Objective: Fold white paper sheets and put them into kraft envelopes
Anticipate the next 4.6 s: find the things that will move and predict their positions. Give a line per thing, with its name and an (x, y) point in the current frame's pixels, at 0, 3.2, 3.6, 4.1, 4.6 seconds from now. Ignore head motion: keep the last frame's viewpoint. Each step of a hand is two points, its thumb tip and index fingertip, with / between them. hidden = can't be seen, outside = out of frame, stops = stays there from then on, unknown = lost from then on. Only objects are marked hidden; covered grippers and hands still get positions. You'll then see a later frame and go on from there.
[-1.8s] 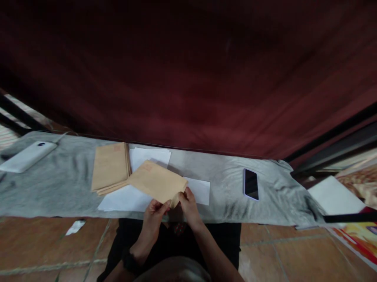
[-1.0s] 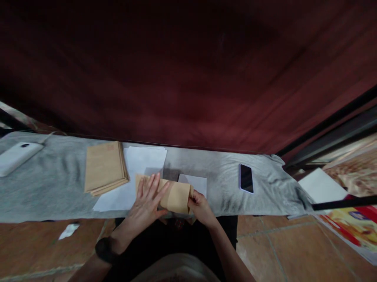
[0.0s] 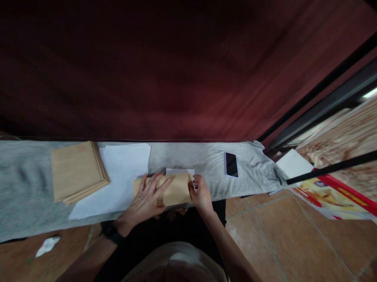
kraft envelope: (163, 191) (142, 186) (142, 186) (145, 186) (146, 187)
folded white paper: (180, 172) hidden (182, 176) (191, 169) (189, 175)
left hand: (164, 203)/(169, 180) (131, 199)/(142, 173) (132, 200)/(142, 174) (134, 201)/(145, 175) (137, 202)/(147, 176)

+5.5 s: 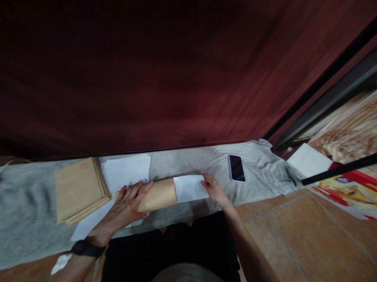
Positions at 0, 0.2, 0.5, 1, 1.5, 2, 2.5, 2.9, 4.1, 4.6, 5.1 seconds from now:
kraft envelope: (150, 197) (151, 197) (155, 196) (166, 193) (172, 191) (179, 186) (181, 177) (177, 177) (176, 177) (176, 176) (175, 182)
left hand: (143, 211)/(151, 184) (143, 211)/(152, 183) (150, 210)/(156, 182) (160, 205)/(167, 180) (164, 201)/(173, 179) (171, 198)/(173, 176) (187, 196)/(184, 192) (169, 197)/(167, 185) (162, 204)/(175, 197) (174, 192)/(178, 187) (184, 166)/(185, 158)
right hand: (202, 182)/(201, 182) (204, 183)/(203, 185) (193, 187)/(192, 190) (195, 187)/(194, 188) (197, 184)/(194, 185) (203, 180)/(202, 180) (201, 183)/(200, 182) (188, 197)/(190, 187) (188, 200)/(184, 194) (188, 198)/(184, 193) (187, 198)/(183, 191)

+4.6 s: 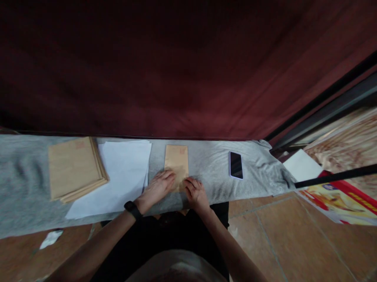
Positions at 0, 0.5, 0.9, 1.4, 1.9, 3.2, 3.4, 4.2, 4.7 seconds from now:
left hand: (173, 181)/(178, 177) (184, 157)/(187, 149) (186, 171)/(189, 161) (179, 194)/(184, 180) (171, 190)/(176, 185) (185, 177)/(188, 167) (186, 167)/(188, 157) (182, 189)/(184, 178) (171, 200)/(177, 185)
right hand: (186, 189)/(183, 183) (186, 189)/(182, 181) (187, 191)/(183, 182) (186, 194)/(183, 185) (187, 190)/(183, 186) (184, 198)/(181, 187) (184, 198)/(181, 187) (184, 198)/(181, 187) (172, 200)/(172, 186)

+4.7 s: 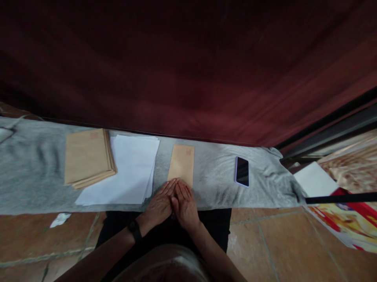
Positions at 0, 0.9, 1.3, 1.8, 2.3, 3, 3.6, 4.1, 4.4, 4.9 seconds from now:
kraft envelope: (181, 164) (182, 166) (182, 165) (191, 160) (187, 165) (182, 168) (182, 169) (182, 166) stops
left hand: (174, 199)/(181, 184) (172, 189)/(172, 177) (174, 182)/(169, 169) (184, 180)/(180, 169) (183, 185)/(175, 171) (180, 170)/(183, 163) (192, 164)/(195, 155) (191, 181)/(195, 169) (190, 193)/(193, 177) (182, 205)/(187, 188)
right hand: (175, 199)/(176, 185) (184, 199)/(187, 185) (184, 197)/(187, 184) (192, 181)/(188, 186) unknown

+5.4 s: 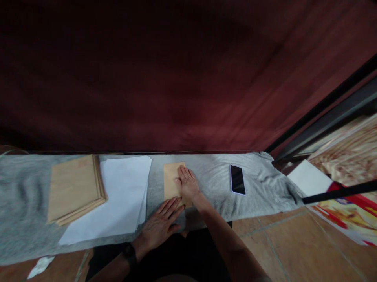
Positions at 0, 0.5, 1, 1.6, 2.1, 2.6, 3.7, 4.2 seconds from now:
left hand: (179, 226)/(185, 208) (179, 225)/(185, 208) (178, 225)/(185, 209) (180, 211)/(184, 198) (183, 175)/(181, 165) (175, 214)/(178, 200) (174, 200)/(183, 203) (181, 223)/(181, 205)
right hand: (177, 181)/(179, 170) (178, 180)/(180, 169) (187, 196)/(188, 184) (184, 220)/(182, 206) (184, 220)/(181, 206) (191, 204)/(189, 194) (180, 219)/(176, 204) (179, 222)/(177, 206)

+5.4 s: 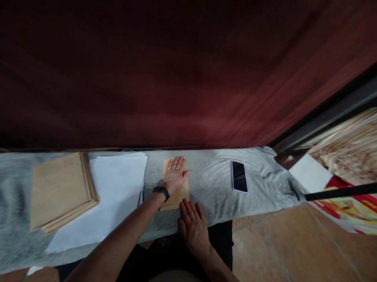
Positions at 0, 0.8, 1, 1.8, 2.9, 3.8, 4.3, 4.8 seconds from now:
kraft envelope: (176, 184) (175, 182) (175, 183) (175, 183) (198, 179) (220, 174) stops
left hand: (188, 172)/(185, 160) (181, 197)/(181, 182) (170, 206)/(169, 191) (173, 204)/(163, 187) (196, 208)/(193, 203) (174, 210)/(176, 207) (139, 210)/(125, 201) (134, 213)/(130, 206)
right hand: (182, 220)/(180, 204) (183, 221)/(180, 206) (183, 221)/(180, 207) (184, 219)/(181, 204) (201, 202)/(197, 210) (222, 189)/(217, 198) (200, 205)/(198, 205) (200, 204)/(199, 202)

